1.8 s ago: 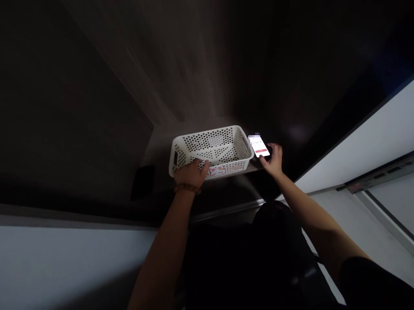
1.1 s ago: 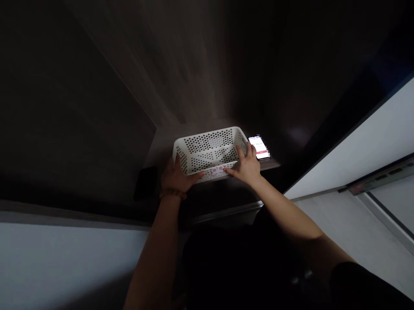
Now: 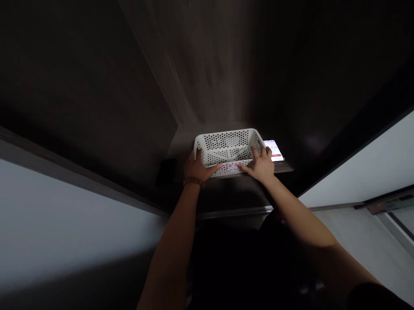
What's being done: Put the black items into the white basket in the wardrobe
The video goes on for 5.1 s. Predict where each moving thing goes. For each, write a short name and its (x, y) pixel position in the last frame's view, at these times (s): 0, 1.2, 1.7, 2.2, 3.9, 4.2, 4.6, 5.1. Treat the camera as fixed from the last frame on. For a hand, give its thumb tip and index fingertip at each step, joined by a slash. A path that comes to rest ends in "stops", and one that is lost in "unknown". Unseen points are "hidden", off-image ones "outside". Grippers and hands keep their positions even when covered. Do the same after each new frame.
white sliding wardrobe door with wood stripe: (372, 164) outside outside hidden outside outside outside outside
left hand: (220, 165)/(199, 149) (249, 229)/(242, 202) (285, 224)/(293, 201) (344, 173)/(376, 148) (327, 186)/(298, 164) (381, 217)/(353, 218) outside outside
right hand: (237, 165)/(250, 147) (329, 177)/(353, 158) (312, 186)/(332, 163) (289, 205)/(291, 181) (384, 176)/outside (383, 176)/outside (413, 190)/(413, 163) outside

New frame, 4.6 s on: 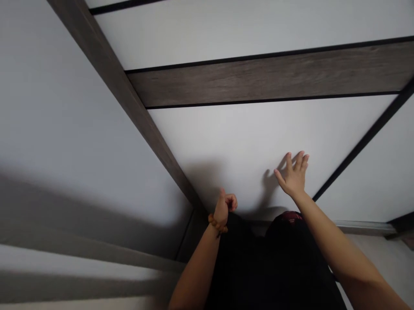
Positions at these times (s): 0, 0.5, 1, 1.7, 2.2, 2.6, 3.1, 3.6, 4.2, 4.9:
white sliding wardrobe door with wood stripe: (265, 108) (265, 108) (265, 108) (254, 106) (267, 109) (266, 112) (261, 111) (261, 114) (277, 127) (296, 135)
left hand: (220, 187)/(231, 209) (219, 202)/(230, 223) (211, 177)/(203, 167) (205, 155)/(178, 141) (185, 153)/(160, 145) (185, 149)/(172, 147) (195, 151)/(187, 147) (195, 176)/(192, 166) (182, 272)/(203, 237) (181, 253)/(201, 231)
right hand: (275, 172)/(285, 157) (289, 190)/(286, 213) (279, 192)/(285, 177) (248, 164)/(249, 143) (248, 163)/(248, 144) (250, 165)/(254, 144) (204, 166)/(196, 145) (202, 162)/(204, 144) (226, 159)/(227, 142) (249, 157)/(258, 139)

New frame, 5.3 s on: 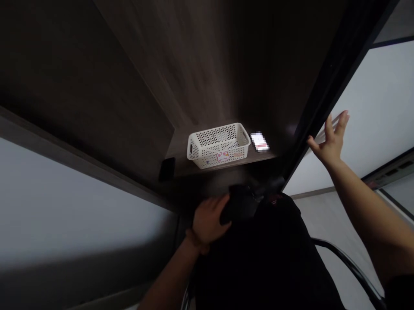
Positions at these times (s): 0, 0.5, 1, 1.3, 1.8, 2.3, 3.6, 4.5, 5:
white perforated basket: (219, 146) (219, 146) (219, 146) (213, 146) (212, 134) (210, 123) stops
white sliding wardrobe door with wood stripe: (375, 108) (364, 115) (310, 146) (310, 146) (310, 146) (310, 146) (310, 146) outside (409, 72)
black folded umbrella: (239, 203) (220, 129) (214, 121) (211, 117) stops
left hand: (228, 219)/(231, 197) (215, 139)/(216, 123) unknown
right hand: (309, 135)/(328, 113) (311, 136)/(328, 114) (287, 142)/(299, 123) (223, 151)/(232, 128) (215, 136)/(227, 119) (213, 123)/(222, 110) (210, 119)/(214, 108) (296, 143)/(324, 122) (276, 155)/(291, 130)

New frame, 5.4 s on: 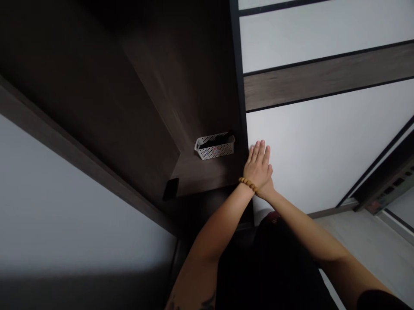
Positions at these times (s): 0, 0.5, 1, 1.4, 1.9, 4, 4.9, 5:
white sliding wardrobe door with wood stripe: (312, 112) (288, 114) (283, 114) (284, 111) (288, 109) (314, 80) stops

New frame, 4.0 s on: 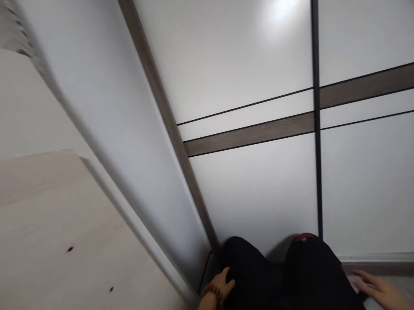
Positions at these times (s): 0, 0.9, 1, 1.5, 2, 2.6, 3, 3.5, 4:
white sliding wardrobe door with wood stripe: (246, 133) (246, 133) (246, 133) (246, 133) (246, 133) (253, 137) (256, 140) (257, 143) (247, 141)
left hand: (234, 284)/(229, 268) (234, 279)/(230, 266) (234, 279)/(230, 265) (237, 276)/(234, 260) (258, 294)/(259, 279) (237, 179)/(227, 164) unknown
right hand: (348, 282)/(346, 279) (356, 292)/(353, 282) (355, 291)/(353, 282) (348, 275)/(341, 252) (253, 177)/(245, 163) (256, 175)/(243, 163) (247, 176)/(240, 161) (249, 174)/(245, 161) (245, 175)/(242, 161)

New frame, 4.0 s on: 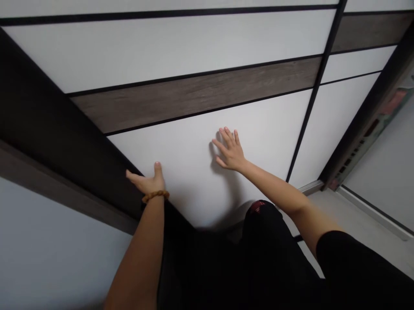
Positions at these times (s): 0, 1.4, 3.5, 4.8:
white perforated basket: hidden (153, 160) (171, 151) (165, 179)
white sliding wardrobe door with wood stripe: (217, 108) (245, 108) (281, 102) (281, 102)
black folded umbrella: hidden (177, 147) (177, 147) (168, 174)
left hand: (158, 164)/(126, 169) (197, 221)/(200, 217) (169, 157)/(162, 159) (170, 217)/(171, 209)
right hand: (214, 157)/(208, 139) (194, 168)/(194, 149) (182, 152)/(190, 148) (171, 174)/(168, 167)

